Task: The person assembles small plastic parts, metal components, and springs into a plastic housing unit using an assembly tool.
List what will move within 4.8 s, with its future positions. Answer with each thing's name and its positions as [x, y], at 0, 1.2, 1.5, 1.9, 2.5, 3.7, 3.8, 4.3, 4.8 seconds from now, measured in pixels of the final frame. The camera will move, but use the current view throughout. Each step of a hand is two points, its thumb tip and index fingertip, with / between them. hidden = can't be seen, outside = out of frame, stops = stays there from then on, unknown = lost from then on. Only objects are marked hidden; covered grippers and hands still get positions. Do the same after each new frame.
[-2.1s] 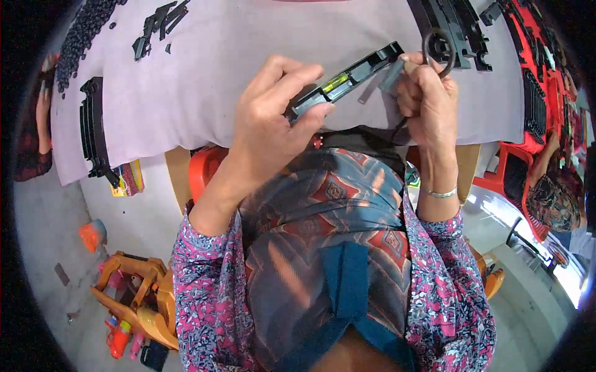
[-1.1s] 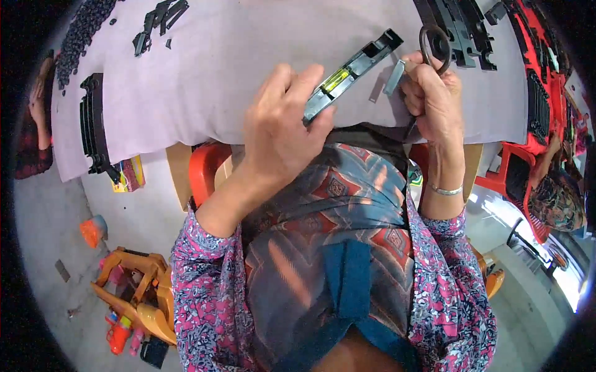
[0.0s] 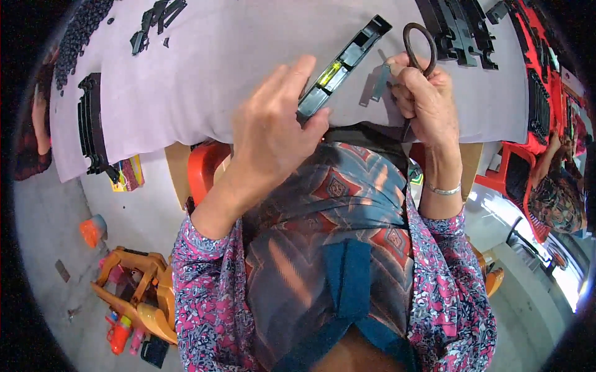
long black plastic housing with yellow-green insert: [333, 75] [340, 71] [345, 75] [348, 68] [338, 78] [352, 63] [350, 63] [360, 62] [337, 81]
ring-handled metal assembly tool: [419, 77] [408, 76] [401, 79] [426, 83] [431, 83] [391, 127] [391, 134] [394, 131] [378, 125]
small flat black plastic strip: [381, 83] [352, 70] [342, 69] [324, 59] [314, 44] [344, 74] [346, 74] [364, 75] [359, 70]
left hand: [319, 108]/[310, 58] [340, 85]/[341, 48] [331, 79]/[329, 60] [329, 75]/[335, 44] [320, 66]/[323, 34] [341, 81]/[348, 43] [342, 81]/[347, 45] [345, 75]/[349, 58] [317, 97]/[323, 70]
right hand: [398, 68]/[385, 66] [368, 62]/[358, 55] [366, 68]/[356, 62] [388, 63]/[379, 62] [394, 67]/[384, 59] [351, 103]/[352, 68] [342, 117]/[348, 71] [354, 113]/[365, 89] [354, 107]/[356, 86]

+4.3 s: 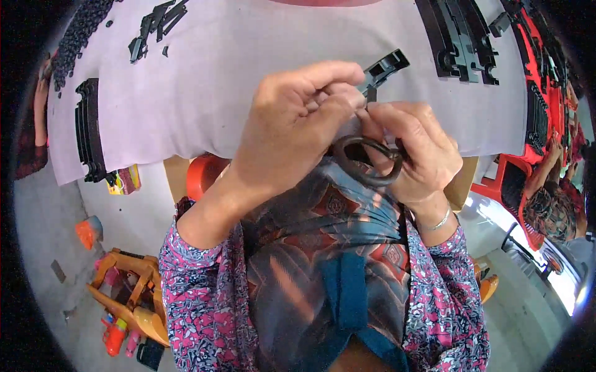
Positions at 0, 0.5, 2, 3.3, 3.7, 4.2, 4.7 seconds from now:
long black plastic housing with yellow-green insert: [367, 82] [342, 98] [346, 100] [352, 97] [347, 103] [346, 104] [332, 107]
ring-handled metal assembly tool: [398, 155] [381, 145] [365, 146] [365, 151] [384, 171] [409, 179] [425, 178]
small flat black plastic strip: [371, 97] [365, 89] [353, 97] [340, 123] [362, 112] [382, 119] [384, 116]
left hand: [352, 96]/[356, 77] [321, 113]/[329, 87] [332, 109]/[340, 95] [336, 119]/[337, 101] [317, 81]/[334, 64] [353, 77]/[376, 78] [289, 101]/[318, 80]
right hand: [359, 134]/[371, 112] [357, 126]/[361, 105] [345, 128]/[351, 113] [348, 134]/[351, 114] [359, 142]/[366, 127] [379, 152]/[390, 132] [386, 159]/[395, 141]

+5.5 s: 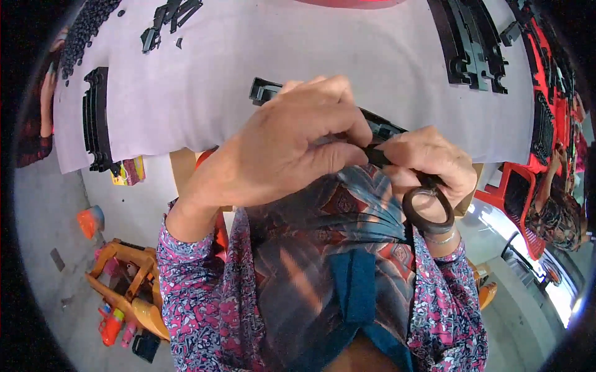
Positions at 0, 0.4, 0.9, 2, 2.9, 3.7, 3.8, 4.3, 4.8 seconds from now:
long black plastic housing with yellow-green insert: [369, 121] [348, 119] [341, 113] [355, 94] stops
ring-handled metal assembly tool: [428, 187] [437, 146] [441, 134] [417, 86] [418, 86] [425, 86] [430, 85] [434, 85] [429, 85]
small flat black plastic strip: [374, 154] [384, 129] [388, 119] [366, 90] [370, 91] [378, 91] [379, 89] [382, 87] [377, 92]
left hand: [361, 157]/[357, 138] [369, 134]/[359, 118] [315, 117]/[327, 87] [346, 108]/[345, 76] [347, 113]/[344, 80] [345, 113]/[345, 72] [344, 113]/[345, 72] [345, 112]/[344, 74] [343, 114]/[342, 80]
right hand: [380, 174]/[392, 156] [394, 131]/[398, 120] [408, 118]/[408, 131] [385, 81]/[391, 91] [390, 83]/[395, 88] [400, 85]/[401, 85] [400, 85]/[399, 85] [399, 79]/[403, 92] [395, 83]/[396, 90]

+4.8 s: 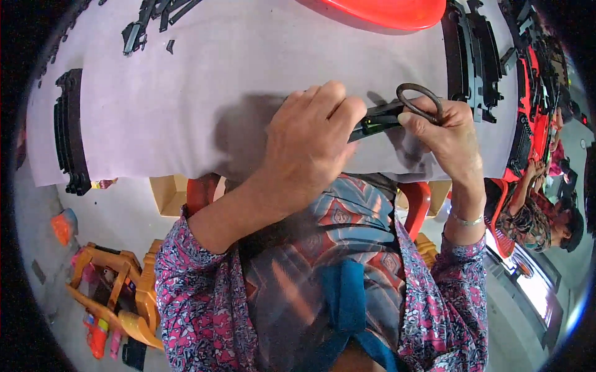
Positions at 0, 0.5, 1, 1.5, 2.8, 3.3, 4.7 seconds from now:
long black plastic housing with yellow-green insert: [365, 124] [367, 125] [373, 125] [371, 117] [384, 124] [381, 123] [374, 124]
ring-handled metal assembly tool: [435, 121] [434, 118] [429, 116] [430, 118] [526, 147] [494, 147] [424, 137]
small flat black plastic strip: [383, 120] [380, 122] [384, 120] [389, 120] [399, 128] [397, 127] [382, 128]
left hand: [349, 142]/[358, 113] [349, 142]/[358, 120] [351, 148]/[362, 122] [344, 144]/[370, 129] [342, 155]/[373, 138] [341, 155]/[377, 141] [344, 149]/[365, 134]
right hand: [403, 115]/[402, 120] [403, 120]/[402, 125] [406, 117]/[408, 115] [411, 118]/[414, 118] [571, 146]/[532, 152] [555, 175]/[494, 167] [402, 125]/[402, 122]

